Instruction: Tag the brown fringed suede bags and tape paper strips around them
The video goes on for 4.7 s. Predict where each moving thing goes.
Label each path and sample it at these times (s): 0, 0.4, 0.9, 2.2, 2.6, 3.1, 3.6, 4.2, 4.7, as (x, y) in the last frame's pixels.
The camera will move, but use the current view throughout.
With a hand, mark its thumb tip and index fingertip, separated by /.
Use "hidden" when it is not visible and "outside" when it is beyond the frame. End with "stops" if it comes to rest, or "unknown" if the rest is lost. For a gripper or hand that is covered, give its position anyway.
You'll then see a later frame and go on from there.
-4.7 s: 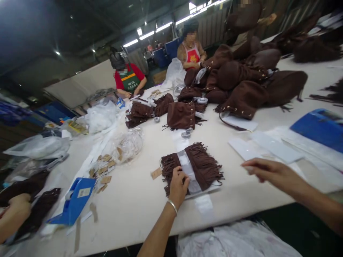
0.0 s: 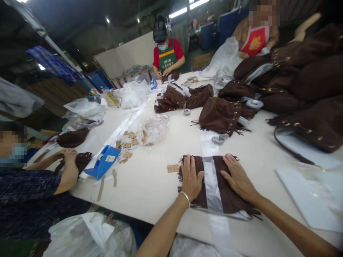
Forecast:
brown fringed suede bag: (215, 184) (216, 186) (212, 185) (210, 185) (224, 182) (221, 183) (224, 187) (216, 185) (211, 186)
white paper strip: (212, 184) (212, 188) (210, 185) (210, 190) (220, 171) (217, 169) (218, 187) (212, 186) (200, 180)
left hand: (200, 172)/(193, 158) (195, 215)/(198, 217) (201, 209)/(205, 217) (185, 184)/(185, 189) (225, 198)/(227, 182) (236, 207)/(241, 187) (230, 227)/(228, 222) (214, 208)/(217, 210) (190, 201)/(194, 194)
right hand: (224, 171)/(225, 157) (204, 165)/(203, 155) (189, 162)/(193, 158) (194, 160)/(193, 148) (252, 195)/(247, 185) (254, 206)/(247, 201) (232, 174)/(224, 165) (201, 164)/(209, 163) (202, 153)/(202, 158)

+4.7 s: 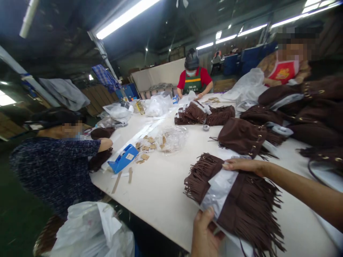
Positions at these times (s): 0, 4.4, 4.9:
brown fringed suede bag: (232, 200) (158, 167) (158, 167)
white paper strip: (219, 191) (162, 160) (162, 160)
brown fringed suede bag: (241, 137) outside outside
left hand: (209, 208)/(211, 205) outside/(341, 224) unknown
right hand: (223, 165)/(222, 171) outside (314, 207)/(288, 200)

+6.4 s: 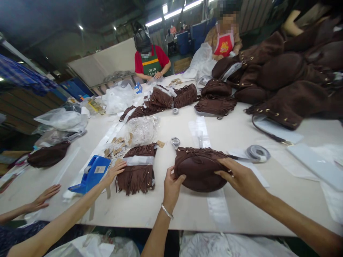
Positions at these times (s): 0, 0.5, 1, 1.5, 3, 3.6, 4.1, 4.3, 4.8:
left hand: (185, 175)/(178, 167) (194, 177)/(182, 160) (190, 175)/(191, 165) (193, 181)/(193, 167) (193, 184)/(194, 186) (196, 186)/(192, 183) (187, 178)/(186, 175) (190, 173)/(188, 179) (180, 180)/(183, 186)
right hand: (218, 170)/(215, 165) (220, 173)/(215, 156) (218, 167)/(213, 168) (216, 176)/(211, 176) (211, 181)/(211, 181) (176, 149)/(184, 151) stops

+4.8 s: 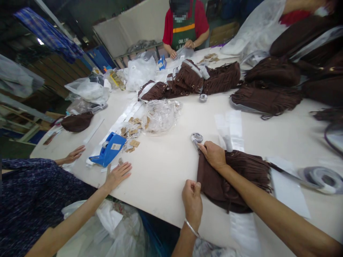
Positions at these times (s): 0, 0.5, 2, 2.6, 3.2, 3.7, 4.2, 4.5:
brown fringed suede bag: (233, 180) (234, 184) (237, 181) (236, 181) (239, 184) (236, 180) (240, 184) (239, 184)
left hand: (195, 183)/(197, 190) (223, 192)/(217, 173) (251, 207)/(247, 186) (247, 197)/(249, 196) (243, 190)/(241, 192) (244, 197)/(250, 190) (272, 218)/(288, 210) (268, 208)/(279, 204)
right hand: (198, 145)/(205, 149) (198, 146)/(203, 148) (259, 180)/(248, 178) (272, 204)/(272, 195) (277, 209)/(272, 206) (268, 209)/(266, 215) (277, 211)/(268, 207) (297, 182)/(284, 173)

